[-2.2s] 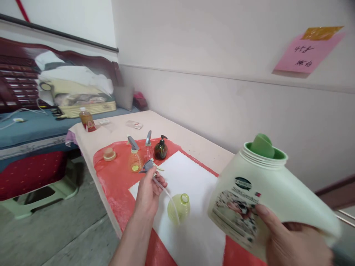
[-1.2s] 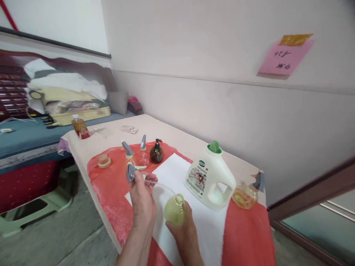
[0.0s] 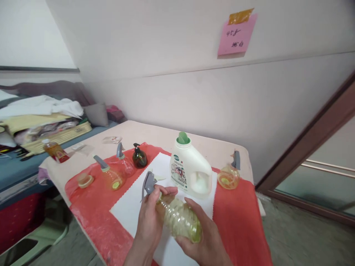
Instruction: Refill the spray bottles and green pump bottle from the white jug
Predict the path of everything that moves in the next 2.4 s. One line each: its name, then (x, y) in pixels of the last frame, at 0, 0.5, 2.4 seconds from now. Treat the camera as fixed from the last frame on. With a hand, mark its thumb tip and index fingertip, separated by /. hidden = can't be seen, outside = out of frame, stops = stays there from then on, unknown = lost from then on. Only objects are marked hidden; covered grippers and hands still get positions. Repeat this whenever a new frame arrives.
yellow ribbed spray bottle: (179, 217) (168, 215) (254, 193)
gray spray head with tube: (149, 183) (138, 185) (269, 177)
left hand: (158, 188)/(165, 195) (147, 184)/(151, 192) (187, 212)/(181, 196)
right hand: (181, 233)/(186, 201) (182, 218)/(174, 209) (244, 194)/(254, 185)

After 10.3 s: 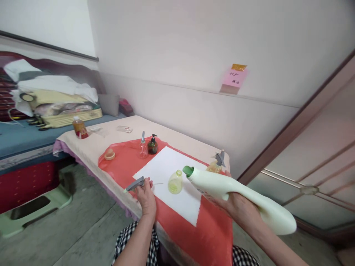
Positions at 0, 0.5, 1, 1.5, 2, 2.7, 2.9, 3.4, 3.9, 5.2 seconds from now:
white detergent jug: hidden hidden (235, 188) (235, 187) (234, 185) (236, 183) (235, 182) (237, 180) (233, 186) (237, 186)

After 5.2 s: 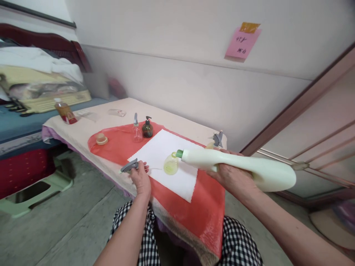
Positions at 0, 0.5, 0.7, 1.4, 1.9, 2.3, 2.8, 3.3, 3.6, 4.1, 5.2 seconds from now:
right hand: (208, 168)/(211, 150) (207, 165)/(210, 149) (208, 165)/(211, 148) (210, 162)/(212, 148) (208, 163)/(211, 147) (208, 161)/(211, 146) (208, 161)/(211, 145) (210, 160)/(212, 144) (211, 159)/(212, 144) stops

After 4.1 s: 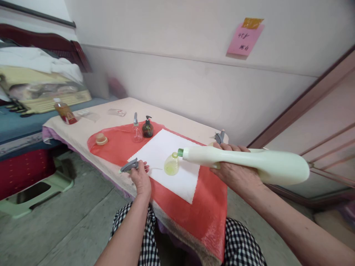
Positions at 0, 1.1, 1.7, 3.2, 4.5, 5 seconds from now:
white detergent jug: (242, 161) (243, 161) (242, 160) (188, 141) (196, 148) (196, 148)
yellow ribbed spray bottle: (171, 165) (171, 165) (171, 165) (171, 165) (194, 197) outside
gray spray head with tube: (130, 166) (130, 166) (130, 166) (130, 164) (129, 189) (204, 241)
left hand: (140, 161)/(142, 163) (141, 161)/(142, 163) (140, 161)/(142, 163) (139, 159)/(141, 160) (151, 183)/(153, 177) (227, 262)/(226, 248)
right hand: (215, 158)/(214, 143) (215, 158)/(215, 143) (214, 159)/(215, 144) (185, 141)/(191, 139) (194, 209)/(200, 187) outside/(225, 250)

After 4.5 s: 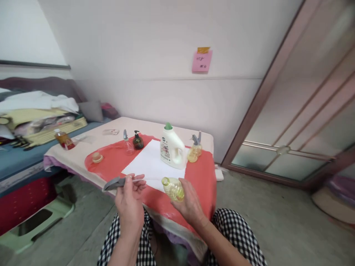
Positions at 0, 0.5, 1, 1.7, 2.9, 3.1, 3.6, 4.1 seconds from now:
yellow ribbed spray bottle: (174, 189) (191, 245) (198, 261) (191, 254) outside outside stops
gray spray head with tube: (115, 183) (164, 206) (165, 211) (166, 195) (161, 197) (161, 196) (159, 197) (160, 194)
left hand: (131, 176)/(134, 175) (177, 215)/(182, 211) (178, 223)/(184, 218) (169, 209)/(175, 205) (164, 210)/(167, 206) (163, 210)/(165, 207) (164, 208)/(166, 202) (163, 205)/(166, 201)
right hand: (176, 199)/(178, 180) (189, 265)/(190, 218) outside/(202, 236) outside/(194, 228) outside/(186, 241) outside/(188, 237) stops

